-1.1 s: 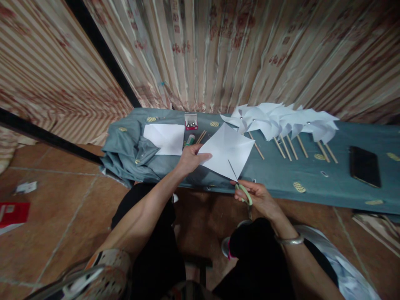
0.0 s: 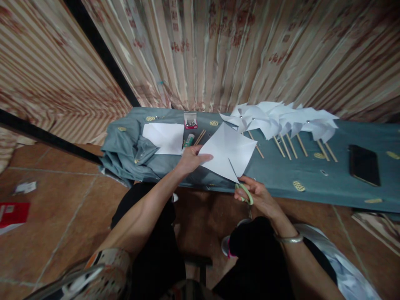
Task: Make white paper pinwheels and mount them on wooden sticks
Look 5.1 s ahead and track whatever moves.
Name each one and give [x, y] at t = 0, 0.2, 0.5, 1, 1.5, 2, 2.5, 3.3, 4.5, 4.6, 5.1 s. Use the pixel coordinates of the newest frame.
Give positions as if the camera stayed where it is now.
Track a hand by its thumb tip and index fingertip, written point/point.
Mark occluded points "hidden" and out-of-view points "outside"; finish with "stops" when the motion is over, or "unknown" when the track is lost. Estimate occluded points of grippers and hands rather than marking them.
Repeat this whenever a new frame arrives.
white square paper sheet: [227, 152] [227, 151] [228, 153] [228, 152] [229, 153] [222, 144] [227, 159] [230, 159] [209, 136] [207, 133] [213, 135]
green-handled scissors: [240, 183] [240, 183] [240, 184] [240, 183] [240, 183] [247, 186] [292, 161] [259, 160] [228, 176] [224, 180] [217, 181]
left hand: [214, 158]/[211, 155] [214, 157]/[211, 155] [215, 160]/[211, 157] [215, 159]/[211, 157] [215, 159]/[211, 158] [209, 152]/[206, 150] [212, 163]/[210, 159] [210, 149]/[199, 136] [210, 148]/[205, 143] [209, 145]/[204, 140] [214, 147]/[209, 142]
right hand: [236, 190]/[233, 182] [237, 190]/[233, 182] [237, 190]/[230, 183] [235, 189]/[229, 181] [235, 190]/[230, 183] [248, 197]/[239, 190] [271, 171]/[274, 160] [244, 168]/[251, 159] [218, 181]/[219, 174] [216, 187]/[214, 181] [213, 186]/[208, 185]

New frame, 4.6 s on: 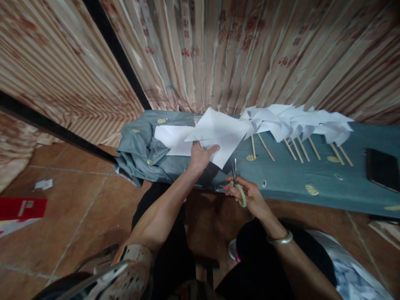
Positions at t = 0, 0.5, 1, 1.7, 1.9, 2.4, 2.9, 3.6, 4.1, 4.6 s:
white square paper sheet: [218, 135] [224, 137] [224, 137] [224, 137] [223, 137] [222, 137] [224, 138] [224, 141] [225, 142] [227, 145]
left hand: [220, 147]/[215, 142] [225, 149]/[220, 144] [226, 149]/[221, 146] [225, 149]/[220, 145] [224, 149]/[219, 144] [223, 148]/[219, 144] [225, 151]/[221, 147] [222, 153]/[219, 149] [223, 155]/[219, 151] [225, 157]/[222, 151]

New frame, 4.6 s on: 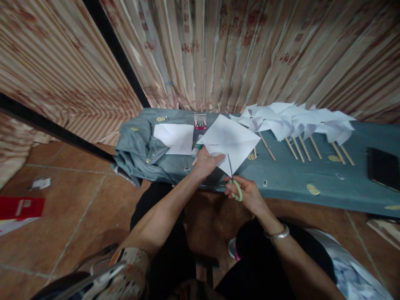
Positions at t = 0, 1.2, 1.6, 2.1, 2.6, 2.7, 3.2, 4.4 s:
white square paper sheet: [228, 143] [231, 147] [230, 146] [222, 138] [231, 152] [235, 160] [248, 149] [218, 135]
green-handled scissors: [233, 178] [234, 178] [234, 178] [234, 179] [280, 161] [276, 161] [278, 161] [236, 181]
left hand: [226, 156]/[222, 150] [227, 159]/[225, 155] [227, 159]/[225, 154] [220, 151]/[216, 144] [220, 162]/[221, 159] [223, 167]/[225, 166] [231, 156]/[226, 147] [222, 150]/[217, 145]
right hand: [225, 185]/[223, 183] [224, 185]/[224, 183] [224, 183]/[224, 183] [230, 185]/[226, 184] [277, 165]/[264, 162] [271, 166]/[261, 161] [260, 162]/[264, 161] [232, 185]/[226, 187]

